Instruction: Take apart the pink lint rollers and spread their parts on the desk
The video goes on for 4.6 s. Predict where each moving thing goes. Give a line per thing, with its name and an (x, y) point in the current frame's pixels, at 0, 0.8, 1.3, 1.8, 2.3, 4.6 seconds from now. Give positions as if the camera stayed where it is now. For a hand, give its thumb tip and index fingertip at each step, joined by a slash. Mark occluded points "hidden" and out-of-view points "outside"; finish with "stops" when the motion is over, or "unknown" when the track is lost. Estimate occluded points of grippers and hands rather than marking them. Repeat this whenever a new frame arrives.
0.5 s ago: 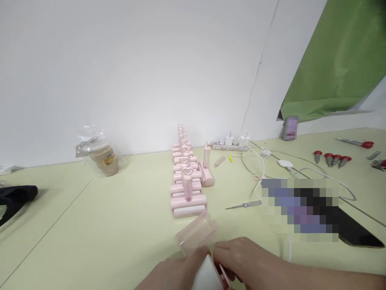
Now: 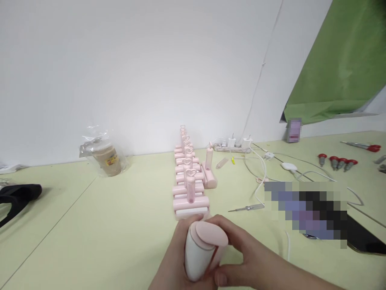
pink lint roller: (204, 250) (199, 239) (201, 242) (203, 244) (210, 248) (215, 246)
translucent roller cover: (199, 242) (198, 253) (202, 254) (205, 255) (212, 260) hidden
translucent pink handle: (222, 163) (222, 163) (222, 163) (221, 164) (219, 230) (199, 226)
pink heart-loop cap: (260, 180) (260, 180) (260, 180) (260, 180) (260, 180) (266, 168)
left hand: (221, 267)/(203, 212) (188, 270)/(183, 218) unknown
right hand: (215, 288)/(200, 235) (197, 243)/(186, 233) (217, 194)/(208, 188) (220, 164)/(220, 160) (225, 234)/(216, 229) (263, 164)/(264, 163)

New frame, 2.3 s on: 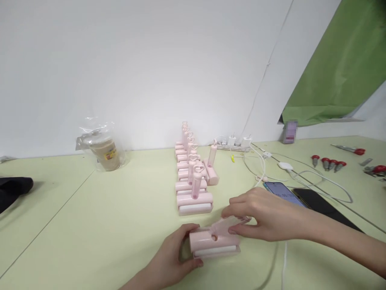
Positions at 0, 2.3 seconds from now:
pink lint roller: (215, 242) (224, 240)
translucent pink handle: (225, 225) (206, 222)
pink heart-loop cap: (261, 179) (266, 167)
left hand: (198, 263)/(198, 230) (231, 219)/(213, 230)
right hand: (234, 228)/(224, 224) (265, 163)/(265, 162)

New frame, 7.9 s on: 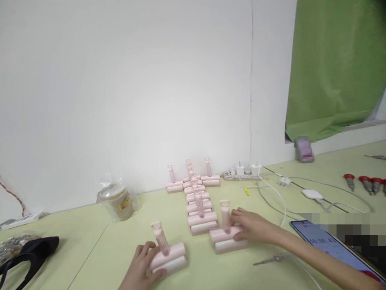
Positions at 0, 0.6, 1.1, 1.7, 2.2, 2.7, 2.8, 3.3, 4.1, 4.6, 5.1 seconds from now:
pink lint roller: (168, 258) (172, 192) stops
pink lint roller: (229, 238) (214, 184) (212, 181) stops
pink lint roller: (203, 222) (203, 222) (203, 222) (166, 210) (175, 196) stops
pink lint roller: (200, 208) (200, 208) (200, 208) (200, 208) (200, 208) (216, 238) (222, 246) (227, 239) outside outside outside
pink lint roller: (198, 197) (198, 197) (197, 198) (223, 191) (216, 187) stops
small metal screwdriver: (271, 259) (271, 259) (271, 259) (271, 259) (271, 259) (271, 259) (271, 259) (271, 259) (246, 230) (232, 271) (216, 270)
translucent roller cover: hidden hidden hidden (202, 219) (202, 219) (217, 246) (222, 255) (199, 236) (205, 238) stops
white adhesive roll: hidden hidden hidden (201, 216) (201, 216) (216, 244) (221, 253) (217, 235) (201, 287) (204, 289) (203, 289)
translucent pink handle: hidden hidden hidden (201, 198) (201, 198) (215, 221) (224, 230) (262, 266) outside outside outside
pink heart-loop cap: hidden hidden hidden (200, 189) (200, 189) (213, 207) (222, 214) (286, 288) outside outside hidden
left hand: (163, 268)/(165, 251) (169, 191)/(168, 187) (198, 233)/(195, 215) (162, 217)/(161, 208) (175, 203)/(170, 195) (212, 250)/(201, 225) (220, 263)/(208, 237) (195, 242)/(179, 218) (212, 271)/(210, 262) (212, 271)/(208, 256) (212, 266)/(208, 263)
right hand: (238, 238)/(232, 229) (216, 182)/(216, 179) (203, 196)/(202, 192) (227, 189)/(227, 186) (218, 186)/(218, 183) (226, 249)/(215, 233) (223, 250)/(216, 233) (230, 256)/(226, 246) (251, 233)/(249, 232) (239, 269)/(235, 268) (232, 272)/(216, 257)

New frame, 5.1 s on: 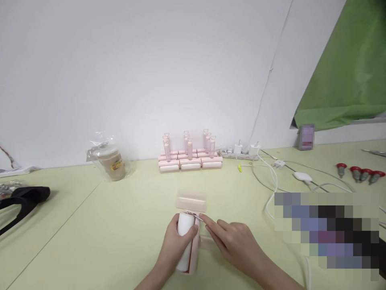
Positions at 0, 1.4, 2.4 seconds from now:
pink lint roller: (195, 246) (186, 241) (186, 241)
small metal screwdriver: (203, 222) (203, 220) (226, 151)
white adhesive roll: (185, 240) (176, 209) (195, 182)
pink oval end cap: (190, 213) hidden (199, 202)
left hand: (196, 222)/(192, 220) (183, 212)/(181, 205) (202, 185)/(200, 177)
right hand: (214, 228)/(201, 216) (209, 226)/(196, 216) (217, 158)/(214, 158)

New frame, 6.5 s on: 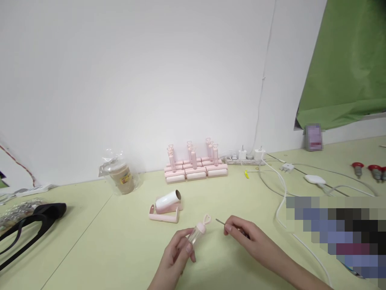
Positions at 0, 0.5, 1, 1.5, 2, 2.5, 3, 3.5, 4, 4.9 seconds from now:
pink lint roller: (164, 217) (164, 217) (164, 217) (164, 217) (165, 211) (162, 201) stops
pink lint roller: (217, 170) (217, 170) (217, 170) (217, 170) (213, 170) (218, 179) (208, 223) (202, 264) (197, 252) (224, 258)
small metal screwdriver: (234, 229) hidden hidden hidden hidden hidden hidden hidden (219, 229) (243, 257)
white adhesive roll: (168, 200) (168, 200) (168, 200) (168, 200) (168, 193) (164, 186) stops
translucent pink handle: (193, 238) (180, 235) (170, 233) (161, 232) (159, 223) (156, 214) (154, 206) stops
pink heart-loop cap: (204, 224) (212, 221) (221, 217) (178, 224) (180, 207) (174, 198) stops
translucent roller cover: hidden hidden hidden hidden hidden (218, 184) (210, 232) (205, 224) stops
white adhesive roll: (217, 172) (217, 172) (217, 172) (217, 172) (213, 173) (217, 182) (208, 229) (196, 246) (187, 246) (211, 256)
pink oval end cap: hidden hidden hidden hidden hidden hidden hidden hidden (200, 220) (217, 235)

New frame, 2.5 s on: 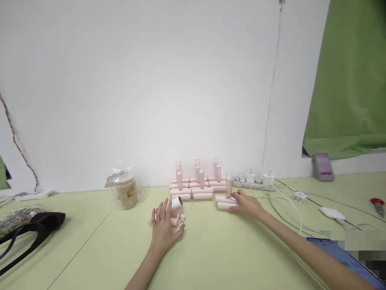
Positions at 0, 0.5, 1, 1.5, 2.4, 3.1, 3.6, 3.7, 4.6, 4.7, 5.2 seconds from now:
pink lint roller: (228, 202) (221, 254) outside outside outside outside (277, 271) (278, 265) (276, 272) stops
small metal screwdriver: hidden hidden hidden (235, 263) outside (274, 262) (274, 250) (271, 258) outside outside (231, 209)
translucent pink handle: (162, 237) (160, 227) stops
translucent roller cover: (227, 208) (223, 266) (221, 254) stops
white adhesive roll: (227, 206) (222, 262) (212, 281) (201, 280) outside (264, 279) (262, 260) (262, 248) (198, 217) (199, 214) (208, 226)
pink oval end cap: hidden hidden hidden (211, 249) (232, 271) (261, 246) (260, 235) (260, 245) outside outside (225, 254)
left hand: (181, 225)/(173, 203) (215, 276)/(201, 230) (209, 263)/(221, 268) (213, 289)/(208, 265) outside/(231, 279) (272, 274)/(252, 264) (272, 252)/(256, 251) (270, 247)/(257, 247) (204, 216)/(195, 209) (206, 214)/(196, 206) (212, 233)/(209, 219)
right hand: (230, 205)/(231, 199) (223, 243)/(222, 242) (242, 289)/(223, 275) (239, 270)/(223, 261) outside/(242, 271) (283, 272)/(264, 245) (279, 254)/(265, 233) (276, 247)/(264, 230) outside outside (223, 213)/(220, 214)

